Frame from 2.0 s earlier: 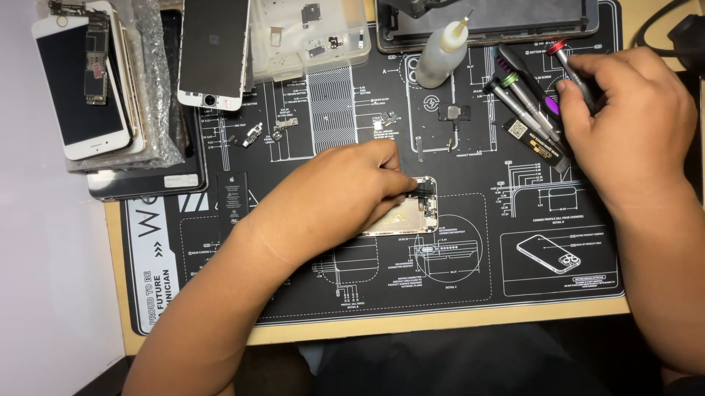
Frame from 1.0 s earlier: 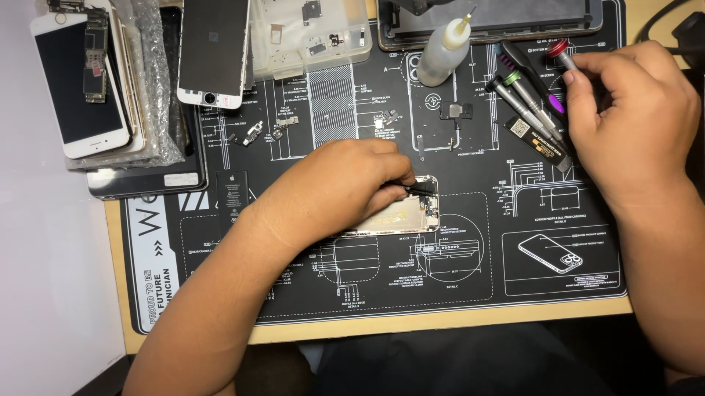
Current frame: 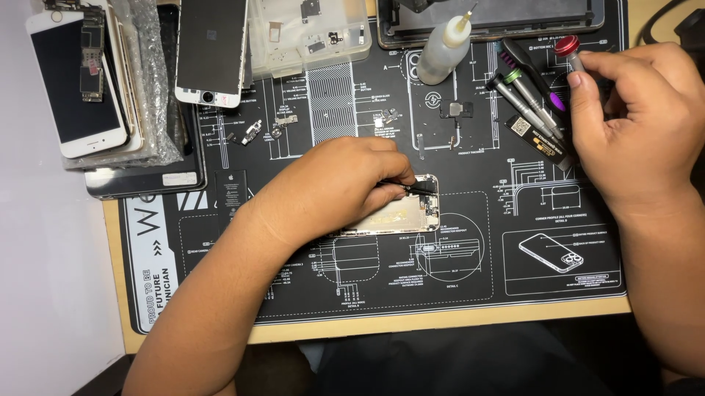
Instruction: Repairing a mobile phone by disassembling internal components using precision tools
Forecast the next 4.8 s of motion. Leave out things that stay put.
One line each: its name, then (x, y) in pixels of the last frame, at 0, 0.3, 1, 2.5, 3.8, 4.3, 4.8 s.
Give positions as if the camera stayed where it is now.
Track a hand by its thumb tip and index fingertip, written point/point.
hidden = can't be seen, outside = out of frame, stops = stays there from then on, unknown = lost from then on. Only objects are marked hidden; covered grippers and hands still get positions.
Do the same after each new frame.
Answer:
red-capped precision screwdriver: (579, 77) (582, 77) (524, 173) (486, 183) stops
left hand: (400, 192)/(404, 183) (400, 190)/(405, 185) (403, 190)/(402, 186) (404, 189)/(397, 189) (399, 185)/(396, 181) (396, 185)/(393, 183) (392, 186)/(389, 186)
right hand: (582, 67)/(585, 57) (585, 67)/(587, 59) (497, 191)/(583, 113) (460, 202)/(507, 168) (467, 198)/(521, 155) (461, 202)/(515, 162) (464, 199)/(519, 155)

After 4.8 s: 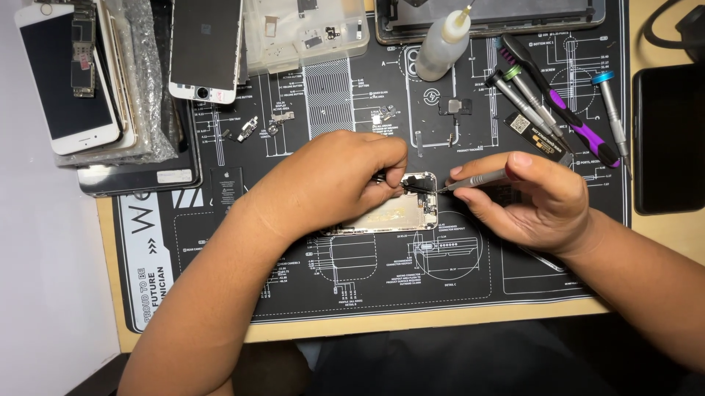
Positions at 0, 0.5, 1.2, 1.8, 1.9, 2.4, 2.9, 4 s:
red-capped precision screwdriver: (485, 178) (484, 176) (482, 172) (475, 193) (480, 184) (481, 182) (479, 167) (612, 91)
black curved tweezers: (405, 186) (405, 185) (405, 184) (404, 183) (404, 183) (404, 184) (404, 184) (386, 177)
right hand: (463, 198)/(518, 153) (460, 198)/(517, 149) (460, 195)/(513, 142) (452, 207)/(490, 189) (463, 201)/(506, 163) (452, 205)/(509, 165) (466, 189)/(511, 133) (565, 94)/(607, 64)

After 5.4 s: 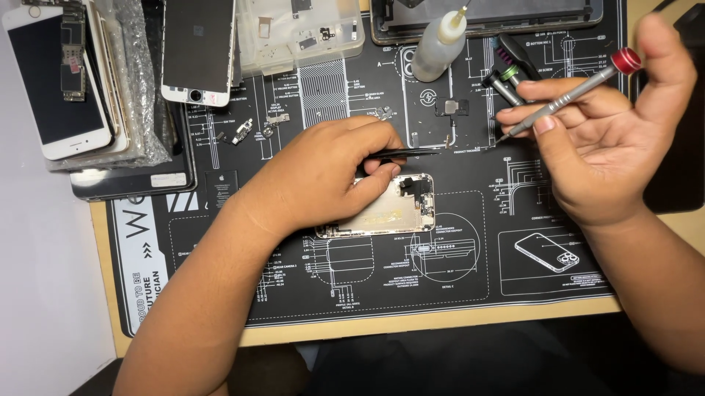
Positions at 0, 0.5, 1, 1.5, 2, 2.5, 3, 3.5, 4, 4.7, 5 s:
red-capped precision screwdriver: (567, 98) (561, 110) (564, 112) (572, 104) (558, 105) (553, 114) (542, 153) (546, 154) (564, 143) (598, 174) (528, 214)
black curved tweezers: (391, 154) (389, 156) (392, 156) (392, 156) (391, 155) (390, 156) (390, 157) (388, 157) (388, 156) (410, 161) (454, 200)
left hand: (392, 167)/(386, 168) (391, 168)/(380, 168) (392, 169)/(381, 169) (393, 168)/(384, 166) (391, 166)/(388, 164) (391, 168)/(386, 164) (389, 168)/(382, 166) (388, 167)/(385, 165) (389, 168)/(382, 164) (410, 167)/(434, 153) (451, 211)/(455, 198)
right hand: (541, 111)/(655, 32) (533, 115)/(556, 90) (534, 114)/(555, 94) (546, 105)/(570, 88) (533, 110)/(552, 96) (525, 120)/(544, 106) (509, 156)/(502, 144) (516, 156)/(502, 143) (524, 142)/(518, 139) (566, 146)/(536, 161) (465, 217)/(468, 183)

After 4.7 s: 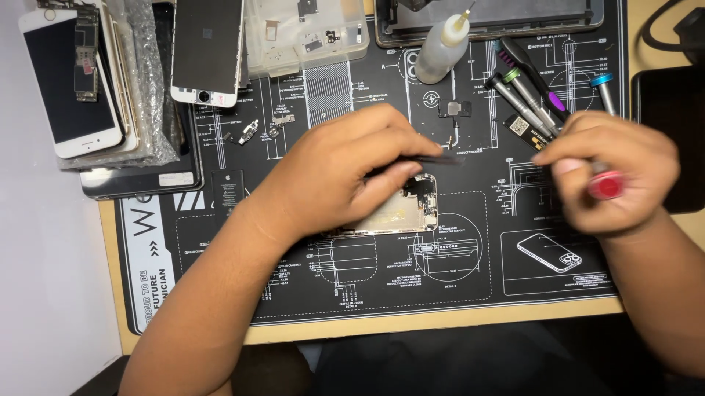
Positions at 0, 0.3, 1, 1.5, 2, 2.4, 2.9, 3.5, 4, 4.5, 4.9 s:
red-capped precision screwdriver: (598, 174) (529, 214) (635, 93) (619, 97) (539, 170) (530, 191) (550, 168) (548, 164) (545, 159) stops
black curved tweezers: (413, 160) (457, 199) (574, 61) (553, 79) stops
opened gold phone housing: (386, 212) (386, 212) (392, 210) (392, 212) (390, 212) (385, 213) (385, 212) (387, 216) (390, 220) (391, 222) (401, 227)
left hand: (414, 165)/(436, 152) (453, 208)/(457, 195) (399, 193)/(390, 165) (395, 188)/(380, 182) (394, 186)/(393, 182) (402, 188)/(403, 177) (409, 188)/(430, 178) (399, 198)/(428, 199) (407, 200)/(427, 202) (419, 207)/(428, 202) (415, 213)/(432, 203)
right hand: (567, 146)/(537, 161) (467, 216)/(470, 182) (591, 92)/(595, 100) (576, 104)/(588, 96) (525, 183)/(515, 167) (524, 202)/(524, 191) (548, 178)/(552, 166) (540, 180)/(592, 169) (460, 260)/(453, 163) (440, 248)/(441, 182) (443, 250)/(445, 181)

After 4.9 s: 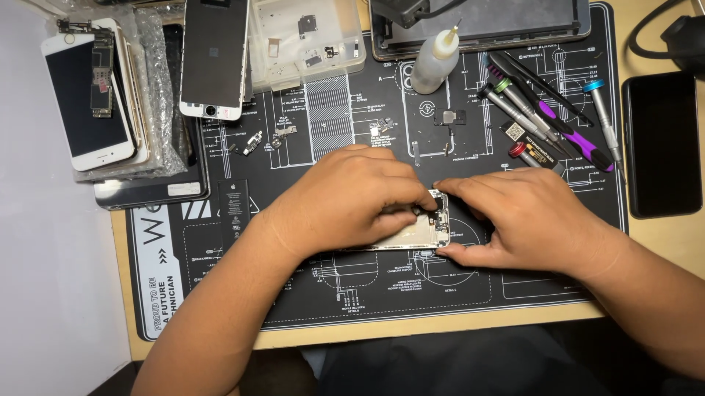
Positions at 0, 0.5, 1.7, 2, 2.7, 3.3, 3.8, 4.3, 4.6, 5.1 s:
black curved tweezers: (548, 89) (548, 89) (548, 89) (548, 89) (548, 82) (588, 87) (652, 169) (607, 103) (620, 155) (587, 201)
opened gold phone housing: (400, 232) (403, 228) (398, 221) (395, 216) (407, 228) (408, 221) (406, 206) (417, 202) stops
left hand: (412, 218)/(429, 208) (424, 214)/(436, 200) (425, 247)/(426, 215) (413, 231)/(429, 205) (429, 220)/(435, 188) (432, 209)/(429, 172) (425, 183)/(420, 144) (416, 175)/(421, 159) stops
right hand: (442, 254)/(443, 187) (442, 253)/(442, 186) (445, 247)/(430, 187) (483, 225)/(473, 159) (558, 92)/(558, 76) (594, 97)/(607, 90) (606, 182)/(608, 138) (571, 120)/(578, 105) (537, 161)/(538, 151) (496, 183)/(504, 170)

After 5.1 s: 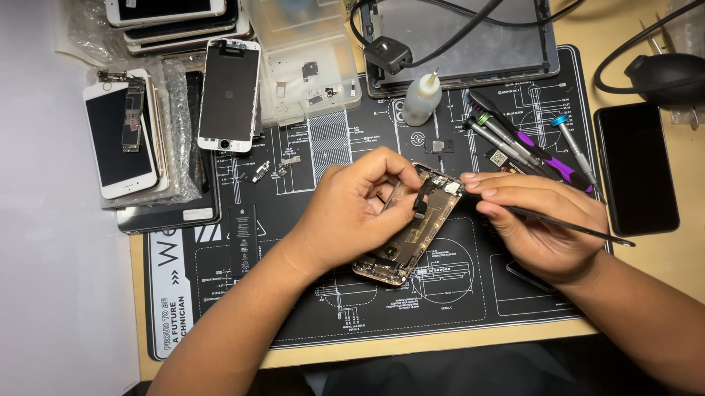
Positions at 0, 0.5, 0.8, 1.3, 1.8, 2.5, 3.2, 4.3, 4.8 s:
black curved tweezers: (551, 220) (539, 213) (537, 163) (531, 153) (532, 157) (537, 179) (525, 198) (525, 202) (526, 208)
opened gold phone housing: (410, 227) (404, 228) (406, 232) (406, 233) (406, 235) (407, 239) (400, 246) stops
left hand: (409, 201)/(413, 190) (410, 201)/(414, 192) (414, 205)/(418, 196) (410, 207)/(418, 196) (410, 208)/(417, 193) (419, 223)/(430, 191) (447, 243)/(428, 198) (438, 238)/(427, 200) (439, 243)/(429, 204)
right hand: (477, 206)/(484, 194) (470, 205)/(477, 198) (477, 193)/(477, 182) (476, 188)/(473, 175) (479, 189)/(477, 180) (477, 211)/(479, 198) (469, 232)/(469, 214) (464, 231)/(465, 215) (467, 243)/(467, 221)

